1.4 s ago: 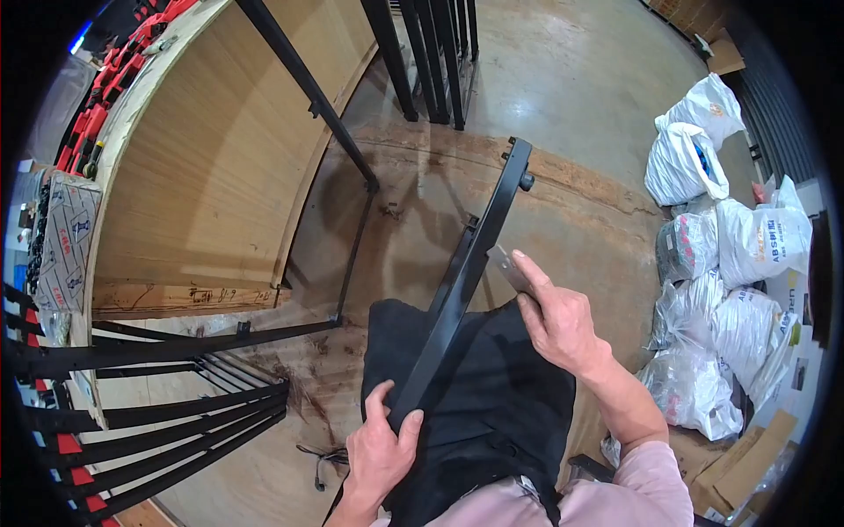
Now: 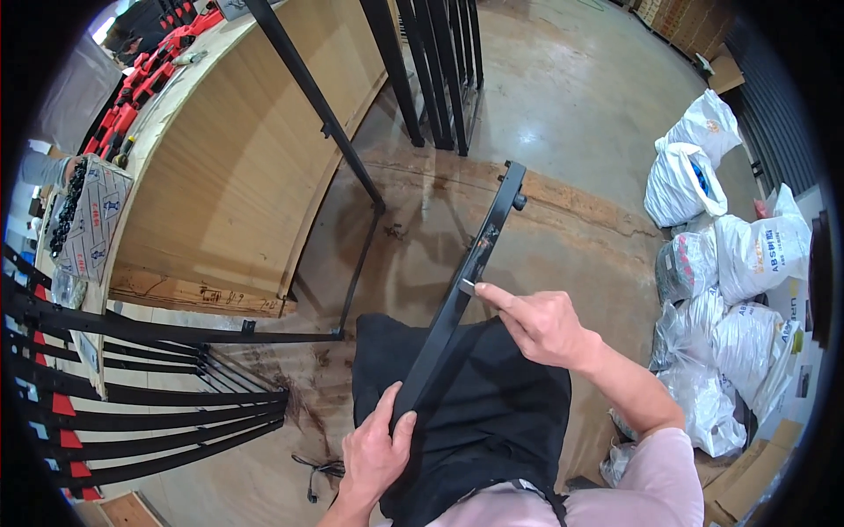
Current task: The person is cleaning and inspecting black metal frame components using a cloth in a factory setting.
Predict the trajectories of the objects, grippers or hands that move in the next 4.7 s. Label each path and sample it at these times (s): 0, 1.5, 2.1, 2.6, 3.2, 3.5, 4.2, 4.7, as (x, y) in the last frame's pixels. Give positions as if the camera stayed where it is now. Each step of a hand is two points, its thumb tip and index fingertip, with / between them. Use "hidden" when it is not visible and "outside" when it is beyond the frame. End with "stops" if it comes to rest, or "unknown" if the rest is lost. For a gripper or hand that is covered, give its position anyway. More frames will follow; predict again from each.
small flat metal scraper plate: (476, 291) (485, 298) (489, 269) (506, 231) (518, 233) (493, 262) (499, 250) (523, 236)
right hand: (513, 305)/(487, 279) (523, 316)/(495, 295) (532, 271)/(509, 247) (537, 255)/(516, 225) (535, 268)/(516, 240) (532, 270)/(510, 243) (531, 271)/(507, 249) (549, 259)/(531, 231)

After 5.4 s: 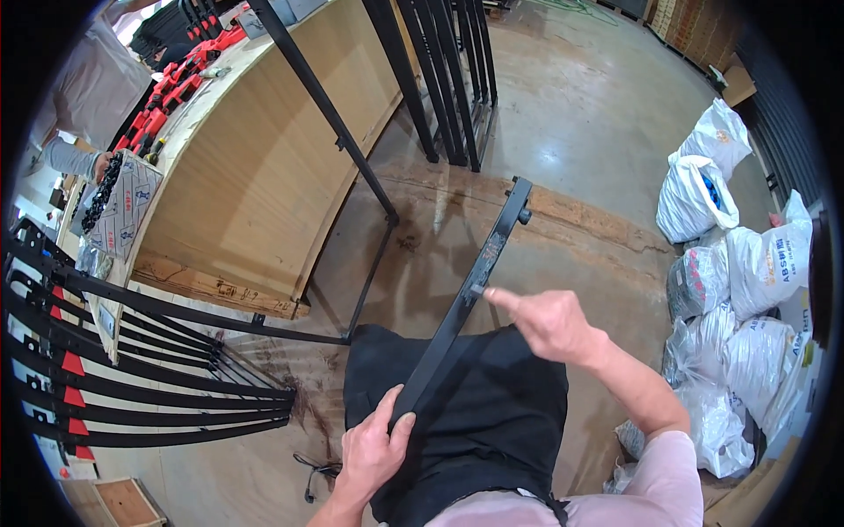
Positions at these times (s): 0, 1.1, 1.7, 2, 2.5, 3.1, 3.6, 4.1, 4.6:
small flat metal scraper plate: (485, 294) (501, 256) (514, 228) (498, 253) (498, 244) (493, 252) (493, 260) (499, 261) (480, 300)
right hand: (527, 305)/(501, 281) (530, 278)/(509, 252) (539, 252)/(521, 221) (534, 264)/(510, 240) (525, 266)/(504, 243) (529, 261)/(507, 238) (524, 286)/(499, 264) (530, 285)/(508, 258) (519, 314)/(492, 292)

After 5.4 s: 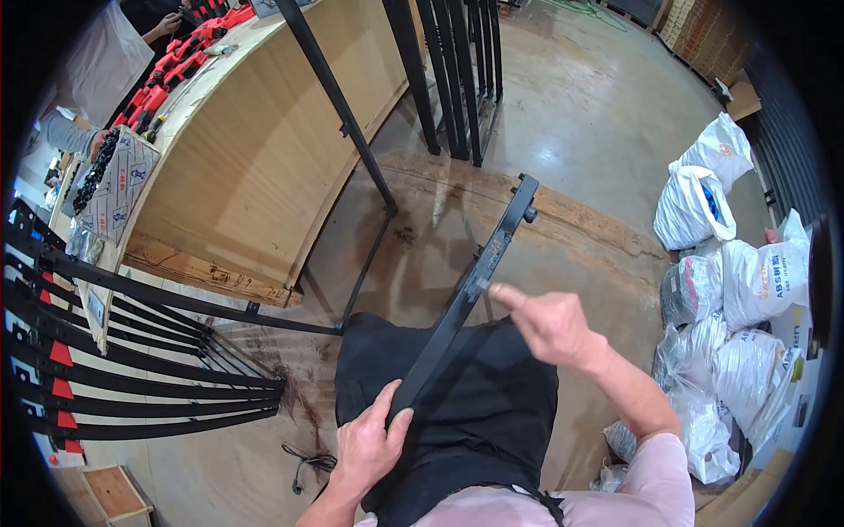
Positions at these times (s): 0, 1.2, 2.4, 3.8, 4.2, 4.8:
small flat metal scraper plate: (489, 289) (484, 287) (510, 238) (510, 231) (507, 234) (502, 244)
right hand: (528, 303)/(510, 277) (519, 304)/(496, 280) (531, 267)/(511, 243) (528, 264)/(511, 238) (533, 257)/(516, 230) (531, 271)/(512, 246)

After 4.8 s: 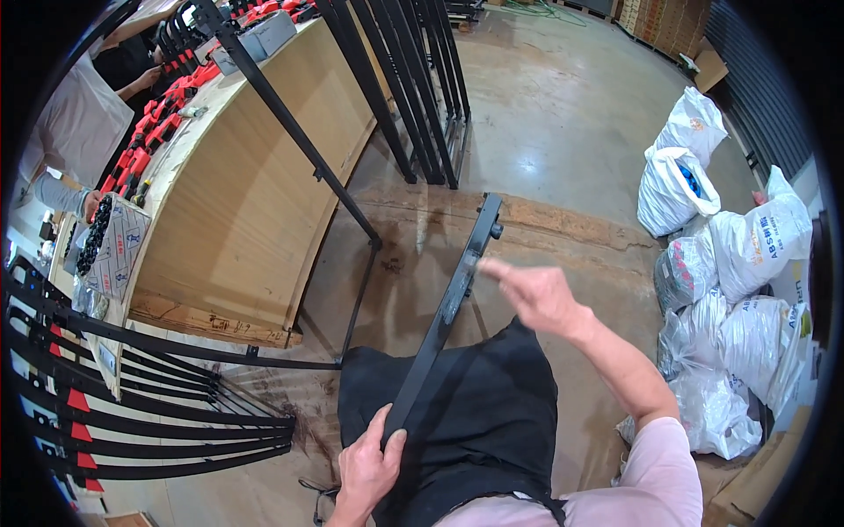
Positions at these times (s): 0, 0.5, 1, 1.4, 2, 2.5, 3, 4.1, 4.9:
small flat metal scraper plate: (477, 265) (489, 262) (478, 283) (481, 276) (491, 261) (477, 277) (484, 268) (483, 289) (498, 243)
right hand: (509, 287)/(487, 266) (514, 293)/(488, 274) (515, 291)/(489, 269) (514, 294)/(489, 274) (513, 293)/(489, 272) (509, 294)/(485, 275) (512, 287)/(493, 261) (510, 296)/(506, 286) (513, 264)/(514, 256)

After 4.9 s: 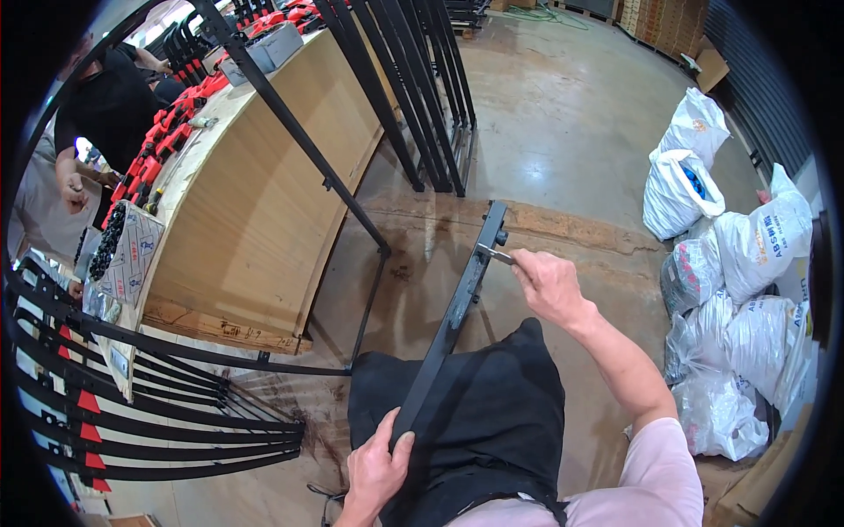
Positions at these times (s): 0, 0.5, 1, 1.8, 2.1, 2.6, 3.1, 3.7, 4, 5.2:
black metal U-shaped frame: (442, 343) (436, 368) (423, 380) (439, 374) (441, 364) (445, 358) (445, 355) (437, 357) (450, 362) (469, 362)
small flat metal scraper plate: (500, 256) (505, 259) (504, 284) (423, 297) (508, 262) (501, 266) (512, 258) (527, 261) (499, 361) (499, 340)
left hand: (409, 439)/(392, 414) (417, 435)/(400, 410) (416, 426)/(400, 404) (424, 433)/(405, 415) (421, 437)/(402, 421) (420, 440)/(401, 424) (417, 439)/(398, 424) (412, 436)/(394, 422) (425, 444)/(406, 429) (438, 454)/(420, 437)
right hand: (515, 275)/(515, 268) (519, 277)/(518, 271) (519, 293)/(512, 285) (441, 299)/(428, 323) (522, 273)/(518, 280) (516, 280)/(524, 278) (519, 257)/(532, 265) (530, 255)/(534, 277) (505, 361)/(504, 376) (498, 344)/(491, 357)

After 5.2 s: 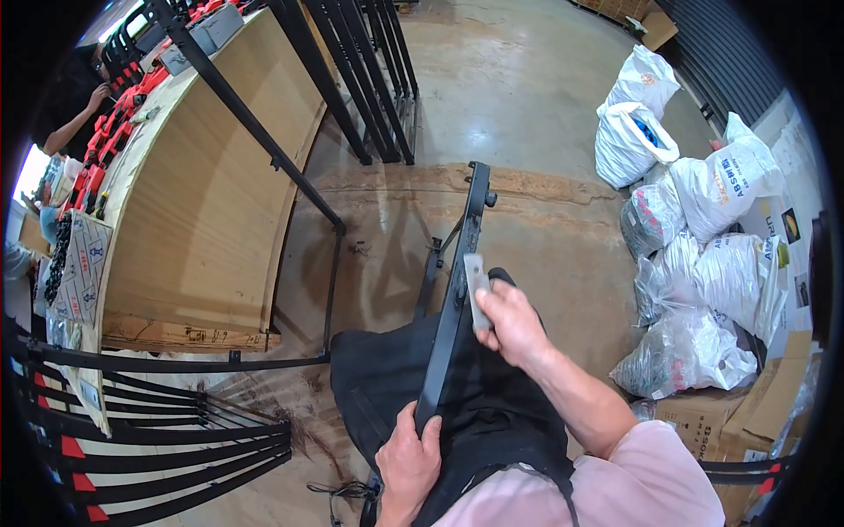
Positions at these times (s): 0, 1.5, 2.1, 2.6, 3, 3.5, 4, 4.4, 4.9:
black metal U-shaped frame: (450, 319) (432, 304) (426, 308) (416, 304) (392, 270) (401, 284) (390, 339) (382, 436) (395, 431)
small flat metal scraper plate: (477, 290) (488, 235) (466, 254) (462, 292) (515, 281) (514, 241) (264, 127) (200, 154) (206, 182)
left hand: (436, 421)/(414, 406) (416, 417)/(394, 403) (412, 417)/(390, 403) (399, 412)/(380, 399) (370, 401)/(348, 387) (378, 390)/(357, 390) (388, 391)/(367, 389) (416, 392)/(391, 391) (434, 421)/(423, 424)
right hand: (477, 293)/(471, 309) (507, 246)/(512, 245) (494, 265)/(496, 261) (493, 306)/(491, 296) (535, 288)/(527, 288) (522, 252)/(516, 250) (230, 140)/(238, 147) (147, 157)/(152, 167) (647, 303)/(638, 306)

